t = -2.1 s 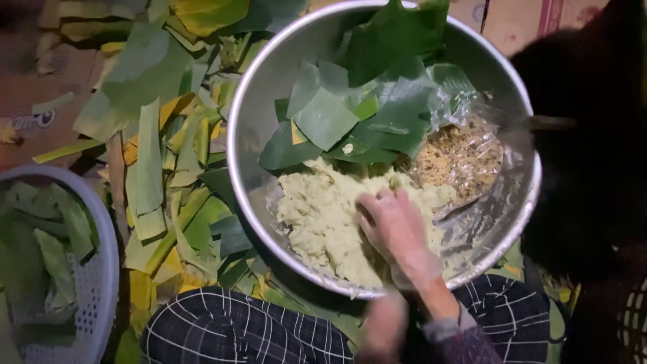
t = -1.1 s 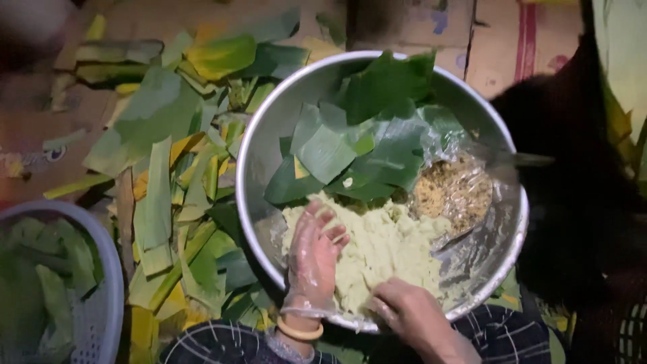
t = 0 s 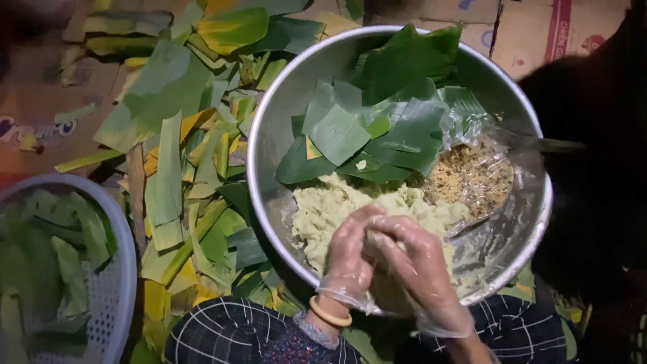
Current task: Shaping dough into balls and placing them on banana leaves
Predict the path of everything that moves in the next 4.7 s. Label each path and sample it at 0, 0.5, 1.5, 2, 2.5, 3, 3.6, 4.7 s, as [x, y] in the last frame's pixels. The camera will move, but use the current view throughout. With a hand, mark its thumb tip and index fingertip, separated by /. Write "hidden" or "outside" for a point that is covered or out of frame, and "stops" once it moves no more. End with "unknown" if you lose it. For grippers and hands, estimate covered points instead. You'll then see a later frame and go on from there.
pale green dough ball: [372, 243] [375, 236] [363, 215] [368, 222] [373, 244] [413, 256] [435, 240] [363, 238]
square banana leaf piece: [339, 134] [339, 134] [339, 134] [339, 134] [339, 134] [339, 134] [379, 179] [363, 213]
left hand: [372, 213]/[382, 212] [374, 217]/[377, 207] [360, 202]/[349, 194] [346, 202]/[370, 194] [371, 222]/[364, 212] [414, 187]/[397, 161] [372, 179]/[366, 184] [348, 224]/[337, 217]
right hand: [374, 240]/[375, 220] [379, 243]/[378, 219] [439, 180]/[436, 181] [374, 227]/[376, 206] [371, 247]/[366, 213] [408, 252]/[405, 232] [439, 226]/[426, 216] [365, 246]/[378, 204]

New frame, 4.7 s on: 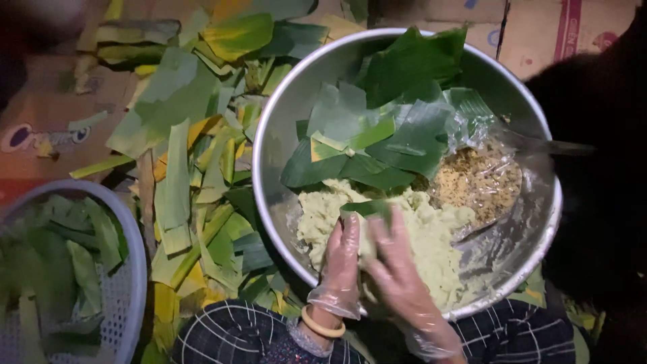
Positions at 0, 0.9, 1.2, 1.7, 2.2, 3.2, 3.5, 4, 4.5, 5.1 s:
square banana leaf piece: [366, 217] [358, 245] [353, 252] [348, 251] [344, 255] hidden hidden hidden hidden hidden
long banana leaf piece: [412, 64] [412, 64] [412, 64] [412, 64] [412, 64] [412, 64] [412, 64] [396, 61] [418, 99] [418, 99]
rounded rectangular banana leaf piece: hidden hidden hidden hidden hidden hidden hidden hidden [399, 227] [353, 175]
left hand: [351, 228]/[341, 221] [343, 216]/[360, 224] [350, 222]/[361, 210] [330, 212]/[352, 224] [306, 205]/[329, 227] [44, 241]/[34, 235] [316, 123]/[321, 106] [348, 84]/[343, 80] [329, 211]/[343, 196] [337, 192]/[318, 164]
right hand: [368, 252]/[381, 209] [362, 262]/[354, 239] [361, 255]/[348, 248] [357, 258]/[350, 251] [365, 269]/[364, 252] [369, 287]/[367, 259] [381, 275]/[384, 263] [378, 281]/[376, 274] [377, 284]/[377, 266] [375, 276]/[376, 262]

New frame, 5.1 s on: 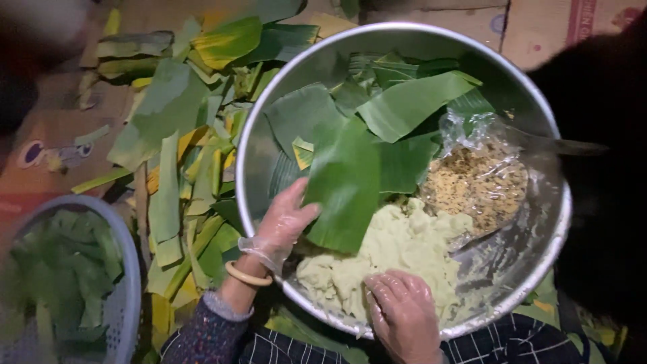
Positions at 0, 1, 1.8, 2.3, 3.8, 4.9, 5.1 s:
rounded rectangular banana leaf piece: [343, 185] [211, 143] [199, 171] [196, 176] stops
dark green square banana leaf piece: [396, 166] [396, 166] [396, 166] [396, 166] [403, 269] [323, 224] [320, 228]
left hand: [322, 206]/[305, 175] [194, 169]/[165, 151] [237, 209]/[234, 189] [241, 150]/[243, 149] [363, 272]/[367, 253] [307, 215]/[270, 177] [316, 233]/[321, 214]
right hand: [365, 293]/[366, 279] [374, 300]/[375, 282] [354, 297]/[361, 288] [371, 312]/[370, 289] [421, 275]/[417, 263] [374, 314]/[393, 318] [381, 318]/[381, 323]

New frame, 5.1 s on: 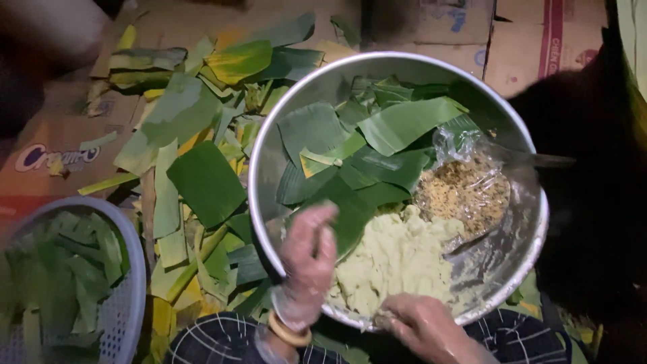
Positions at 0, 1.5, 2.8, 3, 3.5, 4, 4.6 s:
pale green dough ball: hidden [378, 272] [371, 267] [369, 270] [392, 270] [396, 272] [387, 269]
left hand: [327, 228]/[332, 210] [379, 248]/[386, 238] [374, 243]/[373, 238] [363, 236]/[368, 235] [395, 258]/[394, 239] [404, 260]/[403, 244] [369, 246]/[397, 238]
right hand: [382, 314]/[381, 320] [393, 281]/[398, 262] [404, 299]/[399, 287] [383, 315]/[389, 322] [403, 269]/[392, 259] [453, 185]/[456, 185] [391, 276]/[384, 271]

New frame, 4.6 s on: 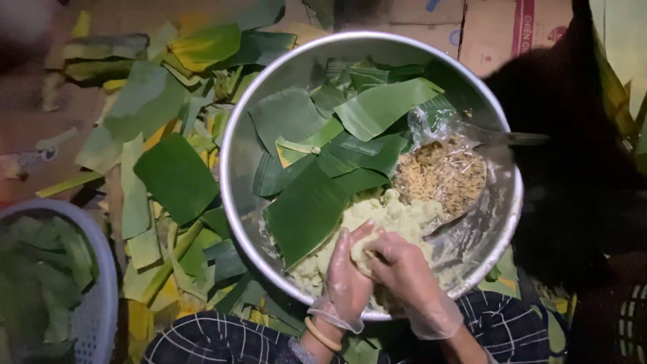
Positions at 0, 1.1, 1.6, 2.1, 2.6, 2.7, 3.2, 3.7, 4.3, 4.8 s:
dark green square banana leaf piece: [305, 212] [305, 212] [305, 212] [305, 212] [323, 199] [353, 232] [351, 242] [317, 224] [347, 241] [355, 258]
pale green dough ball: [366, 253] [380, 251] [349, 246] [340, 247] [415, 263] [436, 270] [374, 253] [320, 248] [344, 261] [337, 258]
left hand: [346, 230]/[375, 221] [349, 210]/[391, 229] [340, 228]/[346, 213] [333, 247]/[339, 214] [337, 233]/[335, 231] [358, 270]/[366, 260] [333, 233]/[323, 231] [302, 242]/[302, 214] [318, 226]/[335, 233] [323, 221]/[331, 226]
right hand: [370, 260]/[363, 255] [376, 267]/[368, 235] [355, 278]/[358, 256] [381, 288]/[399, 228] [416, 249]/[403, 242] [432, 257]/[424, 239] [372, 246]/[368, 228] [323, 242]/[328, 208] [349, 267]/[343, 233] [381, 230]/[380, 210]

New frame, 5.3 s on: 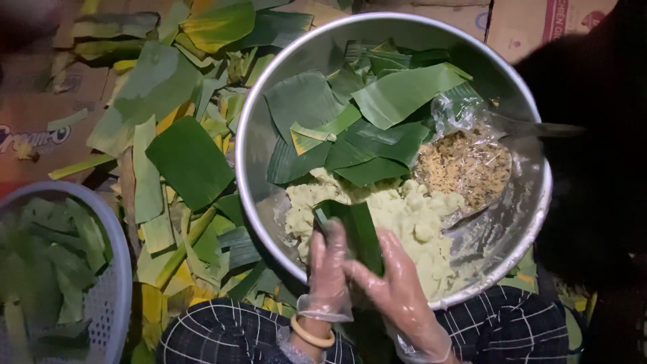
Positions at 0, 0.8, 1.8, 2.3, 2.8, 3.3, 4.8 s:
dark green square banana leaf piece: [354, 238] [342, 243] [178, 305] [200, 297] [292, 310] [76, 292] hidden
left hand: [344, 223]/[344, 230] [351, 237]/[349, 221] [114, 271]/[149, 258] [160, 257]/[170, 268] [249, 268]/[281, 284] [6, 317]/[53, 296] [355, 210]/[374, 207]
right hand: [351, 260]/[348, 228] [343, 265]/[345, 232] [367, 258]/[358, 233] [407, 299]/[406, 325] [353, 334]/[353, 338] [302, 264]/[294, 235] [356, 235]/[358, 239]

